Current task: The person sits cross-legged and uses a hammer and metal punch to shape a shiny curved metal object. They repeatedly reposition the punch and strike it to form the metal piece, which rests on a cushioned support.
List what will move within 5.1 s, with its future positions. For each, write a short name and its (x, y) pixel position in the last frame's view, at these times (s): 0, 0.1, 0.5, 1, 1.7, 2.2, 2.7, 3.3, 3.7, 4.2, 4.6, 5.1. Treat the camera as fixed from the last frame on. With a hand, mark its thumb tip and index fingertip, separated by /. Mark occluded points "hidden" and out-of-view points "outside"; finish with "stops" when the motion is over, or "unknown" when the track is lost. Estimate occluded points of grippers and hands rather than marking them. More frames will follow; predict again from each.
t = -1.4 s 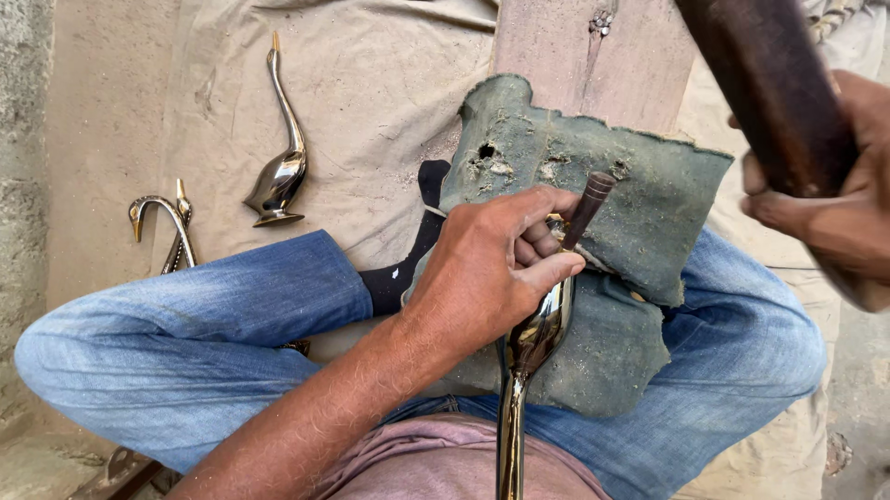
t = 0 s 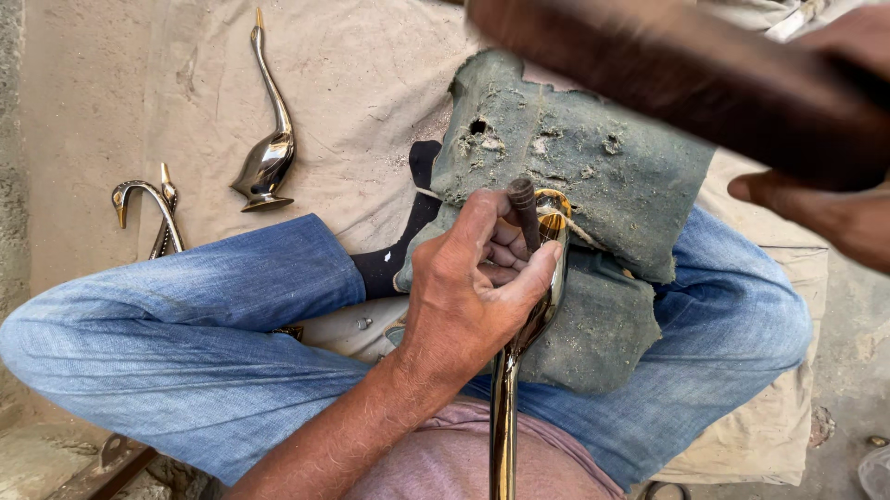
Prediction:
dark wooden mallet stick: (702, 81) (704, 68) (714, 183) (766, 239) (774, 380) (757, 387) (823, 136) (695, 157) (675, 151) (675, 129) (878, 300) (724, 231)
dark metal punch: (528, 222) (532, 226) (580, 227) (622, 237) (650, 293) (658, 254) (574, 202) (557, 214) (541, 225) (524, 248) (527, 250) (580, 256)
left hand: (554, 254)/(523, 212) (558, 256)/(528, 216) (577, 264)/(569, 200) (598, 277)/(615, 230) (617, 295)/(658, 283) (623, 284)/(673, 248) (569, 251)/(573, 189) (562, 259)/(554, 198) (554, 266)/(531, 224) (552, 271)/(524, 243) (549, 276)/(522, 241) (580, 287)/(579, 235)
right hand: (723, 174)/(760, 102) (719, 185)/(756, 102) (749, 225)/(763, 173) (748, 330)/(765, 308) (678, 410)/(693, 405) (655, 403)/(673, 396) (751, 266)/(779, 221) (752, 200)/(769, 147) (758, 200)/(773, 149) (762, 200)/(776, 152) (763, 204)/(776, 158) (767, 280)/(778, 243)

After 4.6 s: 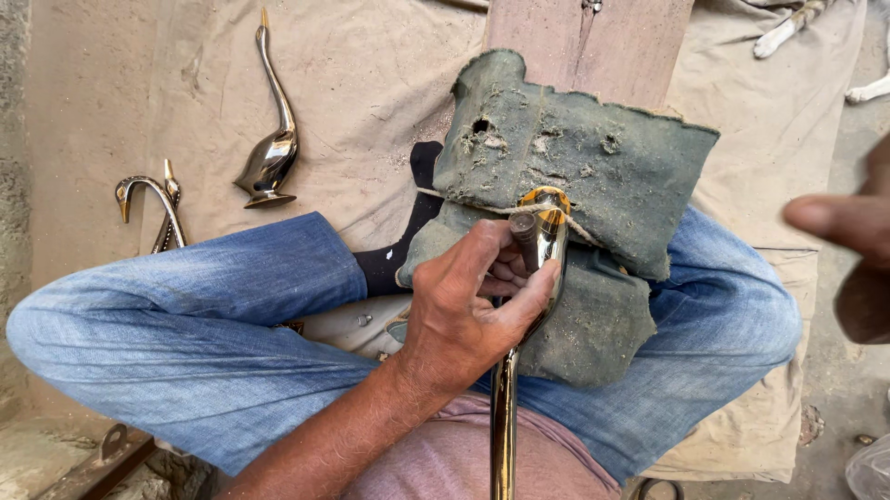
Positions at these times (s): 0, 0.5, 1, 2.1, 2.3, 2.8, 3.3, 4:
dark wooden mallet stick: (865, 299) (718, 232) (758, 308) (793, 349) (801, 168) (686, 214) (641, 189) (642, 244)
dark metal punch: (528, 246) (580, 251) (631, 261) (572, 219) (578, 222) (548, 242) (493, 240) (504, 259)
left hand: (550, 271)/(524, 237) (579, 281)/(579, 231) (600, 296)/(617, 256) (569, 265)/(569, 209) (570, 267)/(573, 207) (550, 276)/(540, 217) (517, 263)/(490, 235) (521, 271)/(504, 244)
right hand: (756, 206)/(768, 161) (759, 280)/(770, 243) (734, 383)/(758, 368) (727, 357)/(749, 322) (748, 290)/(748, 254) (749, 248)/(747, 210) (731, 232)/(735, 201) (703, 287)/(720, 266)

